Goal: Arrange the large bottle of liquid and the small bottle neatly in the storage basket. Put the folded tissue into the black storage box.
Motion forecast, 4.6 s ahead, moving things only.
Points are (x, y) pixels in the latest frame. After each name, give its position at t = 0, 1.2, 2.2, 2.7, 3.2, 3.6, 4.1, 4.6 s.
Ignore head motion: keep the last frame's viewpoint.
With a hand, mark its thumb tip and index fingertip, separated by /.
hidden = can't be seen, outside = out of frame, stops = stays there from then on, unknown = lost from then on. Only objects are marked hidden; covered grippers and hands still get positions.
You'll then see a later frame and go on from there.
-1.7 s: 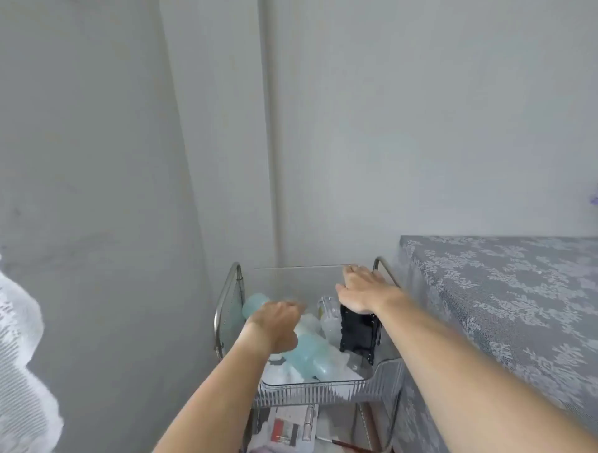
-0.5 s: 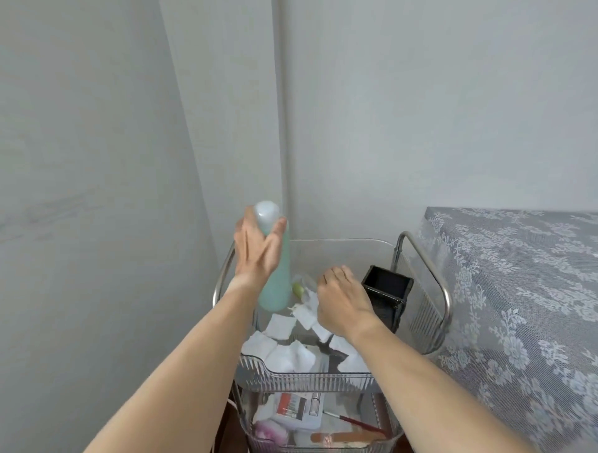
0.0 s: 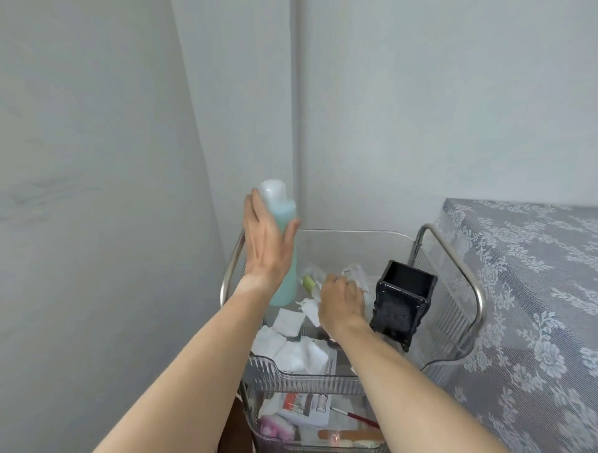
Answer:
small clear bottle with gold label: (353, 283) hidden (330, 278) (340, 278) stops
black storage box: (403, 304) (403, 304) (403, 304) (405, 315) (389, 312) (359, 314) (359, 326) (356, 318)
white folded tissue: hidden hidden (362, 349) (362, 349) (341, 348) (323, 347) (331, 295) (358, 286)
left hand: (295, 218)/(254, 192) (306, 317)/(317, 300) (302, 290)/(316, 243) (309, 281)/(334, 262) (357, 348)/(349, 331) (326, 338)/(320, 323) (323, 282)/(330, 280) (348, 273)/(341, 273)
right hand: (333, 301)/(335, 280) (339, 291)/(356, 271) (341, 275)/(333, 259) (379, 282)/(377, 264) (401, 317)/(401, 287) (370, 317)/(368, 286) (334, 264)/(355, 288) (363, 279)/(382, 276)

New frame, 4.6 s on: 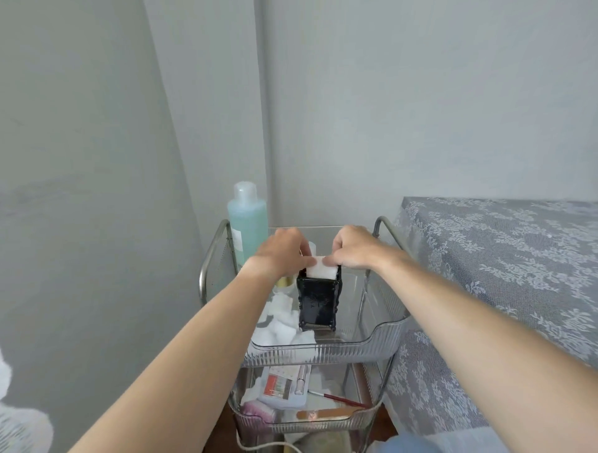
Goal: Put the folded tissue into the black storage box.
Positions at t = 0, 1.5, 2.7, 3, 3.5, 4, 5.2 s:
white folded tissue: (282, 332) (282, 333) (315, 266) (319, 264) (315, 268) stops
white folded tissue: (303, 345) (303, 345) (303, 345) (303, 345) (303, 345) (303, 345) (285, 294)
left hand: (313, 259)/(308, 260) (273, 337)/(268, 316) (301, 256)/(305, 253) (306, 259)/(314, 254) (315, 267)/(305, 251) (296, 265)/(306, 260) (275, 288)/(275, 274)
right hand: (326, 263)/(340, 259) (327, 273)/(328, 266) (323, 264)/(335, 268) (320, 253)/(328, 258) (323, 267)/(326, 265) (325, 269)/(316, 264) (322, 254)/(330, 237)

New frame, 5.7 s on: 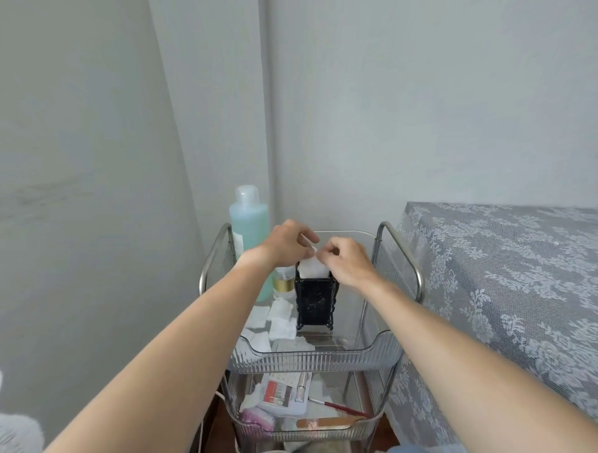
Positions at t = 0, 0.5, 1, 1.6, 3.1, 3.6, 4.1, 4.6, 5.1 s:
white folded tissue: (313, 264) (315, 268) (312, 274) (312, 276) hidden hidden hidden hidden hidden
white folded tissue: (280, 309) (280, 309) (280, 309) (289, 309) (321, 274) (311, 277) hidden hidden hidden
white folded tissue: (283, 329) (283, 329) (283, 329) (283, 329) (283, 329) (283, 329) (298, 293) (312, 257) (318, 274)
left hand: (309, 253)/(314, 244) (307, 257)/(303, 252) (310, 270)/(306, 264) (278, 320)/(276, 313) (309, 266)/(306, 254) (279, 281)/(280, 287) (275, 303)/(272, 302) (296, 242)/(310, 232) (303, 258)/(318, 260)
right hand: (318, 250)/(320, 259) (325, 262)/(331, 266) (329, 273)/(328, 277) (334, 273)/(330, 267) (328, 268)/(333, 272) (325, 276)/(328, 263) (323, 274)/(324, 267) (315, 243)/(320, 250) (327, 267)/(340, 260)

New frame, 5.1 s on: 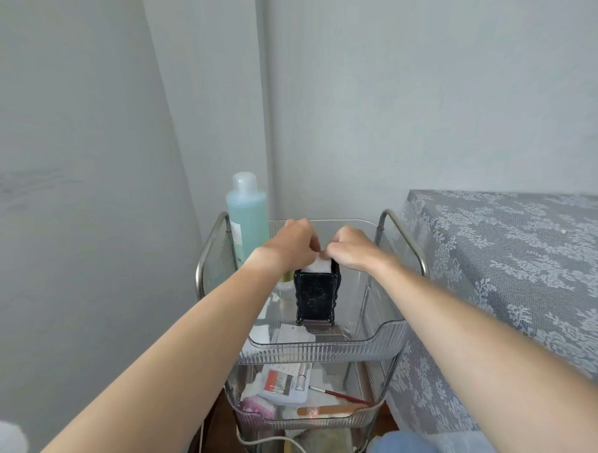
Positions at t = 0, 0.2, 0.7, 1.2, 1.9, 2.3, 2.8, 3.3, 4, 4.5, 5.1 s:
white folded tissue: hidden hidden hidden hidden (309, 237) (317, 263) (311, 267) stops
white folded tissue: (242, 328) (242, 328) (242, 328) (242, 328) (242, 328) (242, 328) (242, 328) hidden hidden (249, 328) (284, 283)
left hand: (303, 248)/(319, 250) (306, 258)/(311, 248) (262, 294)/(260, 286) (266, 293)/(262, 290) (298, 246)/(305, 246) (308, 252)/(309, 254) (283, 248)/(281, 260) (246, 329)/(245, 309) (267, 337)/(253, 315) (253, 316)/(244, 315) (266, 252)/(263, 261)
right hand: (328, 257)/(341, 250) (325, 262)/(331, 258) (323, 268)/(322, 255) (318, 268)/(322, 257) (315, 228)/(313, 238) (324, 251)/(317, 246) (320, 269)/(320, 247) (323, 267)/(318, 257) (320, 271)/(319, 266) (321, 270)/(320, 266) (325, 244)/(318, 251)

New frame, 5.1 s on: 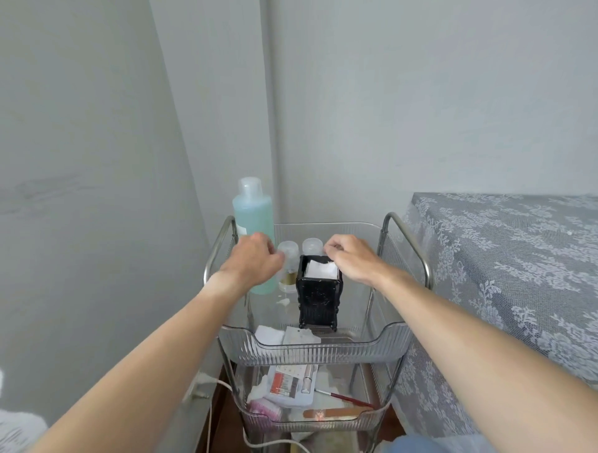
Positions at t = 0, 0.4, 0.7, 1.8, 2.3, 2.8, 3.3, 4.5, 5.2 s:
black storage box: (320, 293) (320, 293) (320, 293) (319, 292) (319, 292) (319, 294) (319, 294) (318, 291) (352, 282)
white folded tissue: (289, 285) (313, 255) (317, 259) (316, 269) (316, 269) (316, 269) hidden hidden hidden
white folded tissue: (269, 336) (269, 336) (269, 336) (269, 336) (277, 311) (305, 243) (318, 270) (348, 253) (348, 253)
left hand: (272, 254)/(269, 263) (302, 244)/(311, 250) (299, 243)/(309, 245) (274, 330)/(263, 317) (278, 303)/(277, 292) (298, 230)/(304, 232) (313, 259)/(315, 259) (310, 288)/(307, 251) (353, 273)/(337, 237)
right hand: (329, 247)/(322, 254) (323, 256)/(320, 256) (331, 256)/(346, 258) (322, 268)/(323, 263) (315, 265)/(320, 261) (320, 233)/(324, 246) (327, 265)/(335, 267) (315, 258)/(320, 246) (355, 248)/(359, 249)

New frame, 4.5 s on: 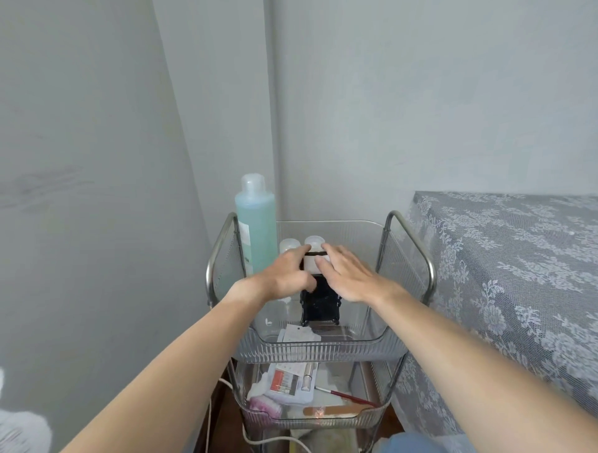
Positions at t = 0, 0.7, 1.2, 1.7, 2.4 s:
black storage box: (320, 290) (354, 281) (356, 280) (353, 270) (347, 257)
left hand: (312, 286)/(309, 249) (356, 271)/(340, 235) (324, 291)/(307, 251) (339, 280)/(341, 289) (334, 265)/(334, 279)
right hand: (318, 256)/(322, 244) (358, 246)/(361, 247) (349, 252)/(359, 245) (332, 262)/(355, 230) (345, 237)/(357, 232)

